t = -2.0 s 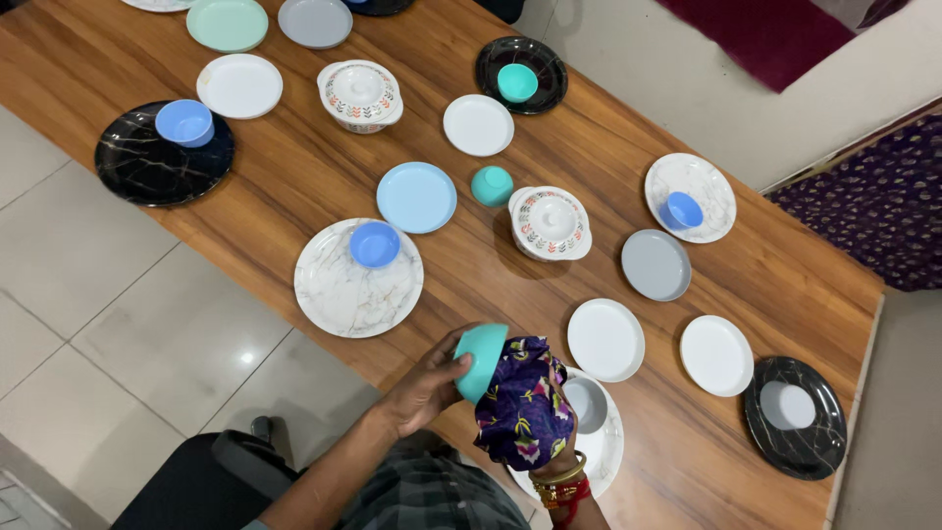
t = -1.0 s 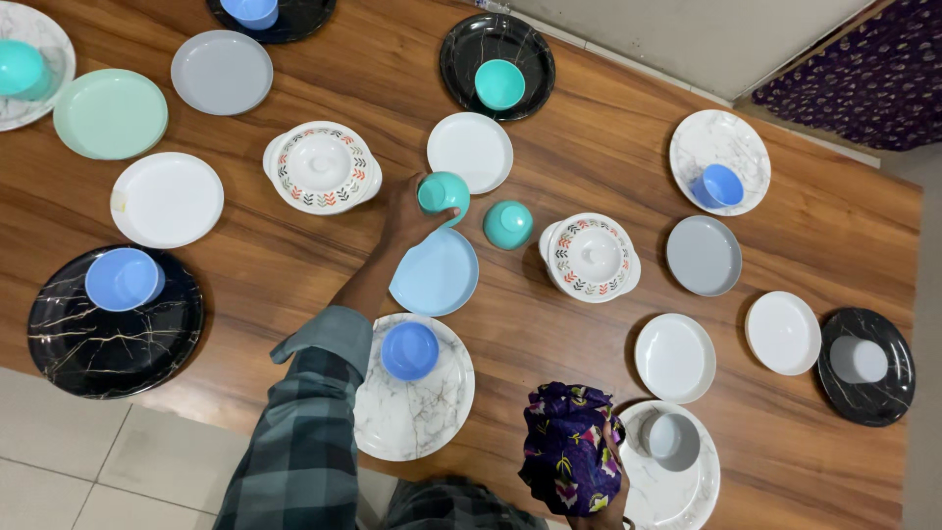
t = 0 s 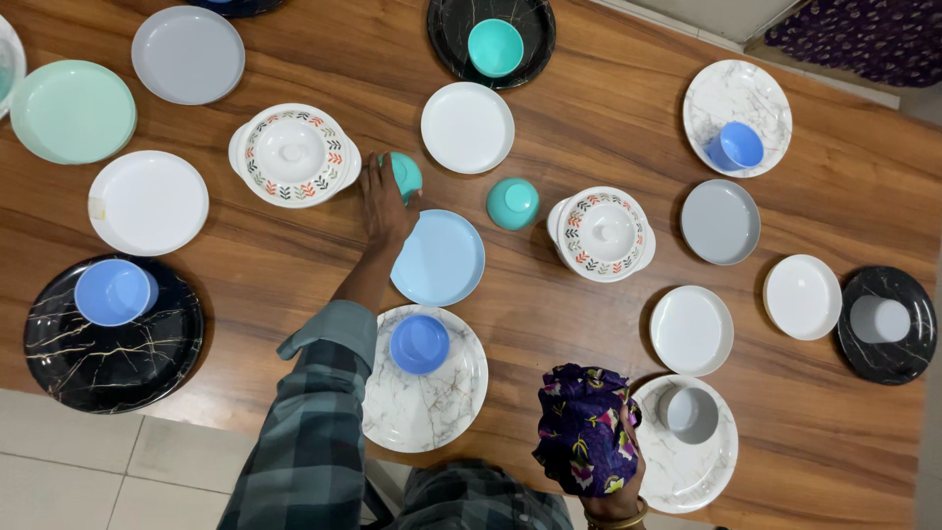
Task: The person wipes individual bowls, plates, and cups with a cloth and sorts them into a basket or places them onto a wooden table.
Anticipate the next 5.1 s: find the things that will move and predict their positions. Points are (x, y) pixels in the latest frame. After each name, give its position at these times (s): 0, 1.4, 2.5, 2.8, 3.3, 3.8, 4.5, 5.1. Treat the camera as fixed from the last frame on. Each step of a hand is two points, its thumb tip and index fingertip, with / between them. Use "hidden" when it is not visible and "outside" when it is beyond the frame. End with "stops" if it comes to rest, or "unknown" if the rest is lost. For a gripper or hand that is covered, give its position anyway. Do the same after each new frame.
purple floral cloth: (587, 428) (586, 450) outside outside outside outside outside outside
left hand: (417, 196)/(385, 154) (598, 455)/(597, 389) outside outside outside outside outside outside
right hand: (629, 413)/(592, 389) (608, 432)/(586, 402) outside outside outside outside outside outside

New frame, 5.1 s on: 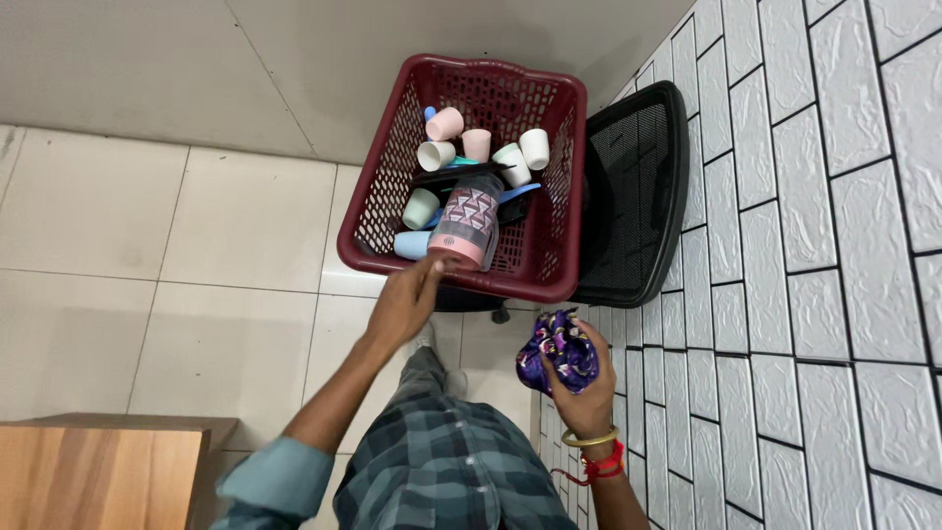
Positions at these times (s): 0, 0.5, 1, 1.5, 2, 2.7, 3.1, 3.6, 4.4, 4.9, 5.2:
purple floral cloth: (558, 355) (562, 302) (561, 275) (501, 216) (327, 381) outside outside outside outside outside outside
black marble-pattern plate: (459, 174) (459, 174) (461, 125) (390, 165) (392, 329) outside outside outside outside outside outside
left hand: (428, 278)/(436, 273) (435, 195)/(433, 163) (426, 154)/(428, 136) (327, 228)/(346, 204) (341, 424)/(359, 389) outside outside outside outside outside outside
right hand: (542, 356)/(575, 321) (547, 305)/(589, 274) (546, 284)/(594, 248) (496, 249)/(514, 189) (373, 390)/(309, 405) outside outside outside outside outside outside

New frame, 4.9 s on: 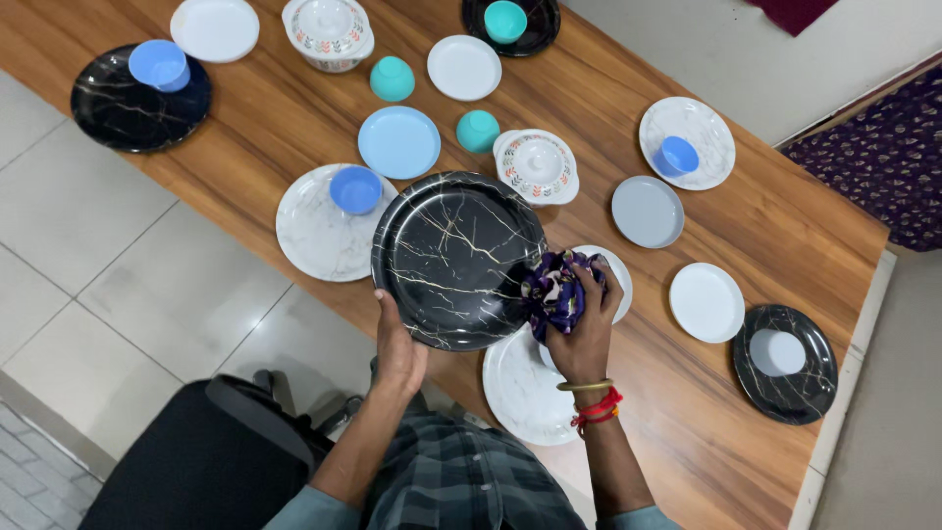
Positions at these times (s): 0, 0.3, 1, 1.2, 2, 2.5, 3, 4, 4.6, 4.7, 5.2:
purple floral cloth: (561, 293) (509, 283) (482, 274) (481, 272) (475, 267) (475, 270) (476, 273) (476, 276) (445, 281) (445, 282) (456, 292)
black marble-pattern plate: (459, 261) (406, 143) (433, 86) stops
left hand: (378, 292)/(407, 274) (349, 191)/(370, 185) (394, 119)/(407, 121) (398, 119)/(409, 122) (403, 119)/(410, 124) (409, 126)/(412, 125) (408, 130)/(408, 124) (407, 129)/(409, 123) (406, 127)/(408, 125) (408, 127)/(409, 127) (377, 94)/(361, 95)
right hand: (552, 311)/(575, 265) (499, 283)/(523, 238) (462, 255)/(493, 216) (463, 252)/(491, 213) (456, 244)/(484, 209) (457, 248)/(484, 211) (456, 251)/(484, 216) (458, 256)/(486, 221) (437, 276)/(456, 231) (430, 275)/(458, 224) (440, 199)/(483, 164)

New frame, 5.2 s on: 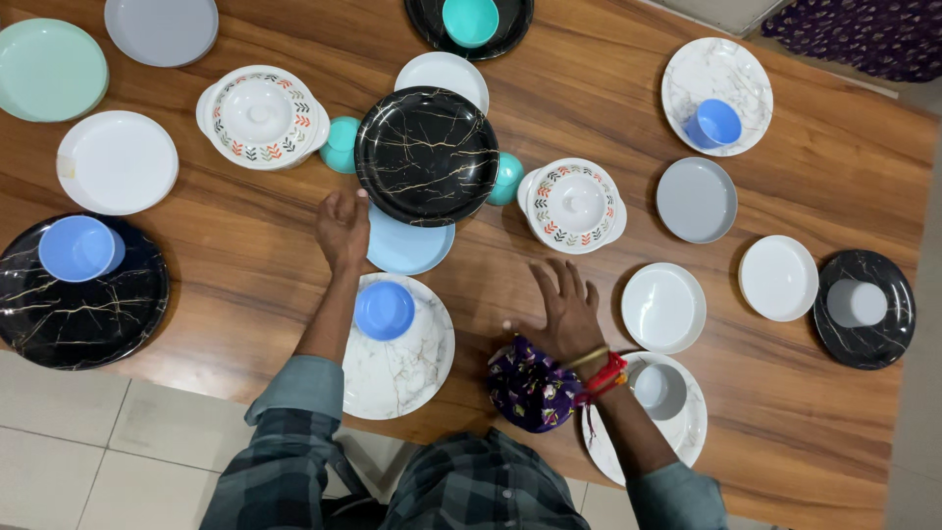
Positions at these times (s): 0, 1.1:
left hand: (365, 195)/(342, 196) (372, 162)/(322, 132)
right hand: (507, 326)/(537, 263) (499, 195)/(509, 154)

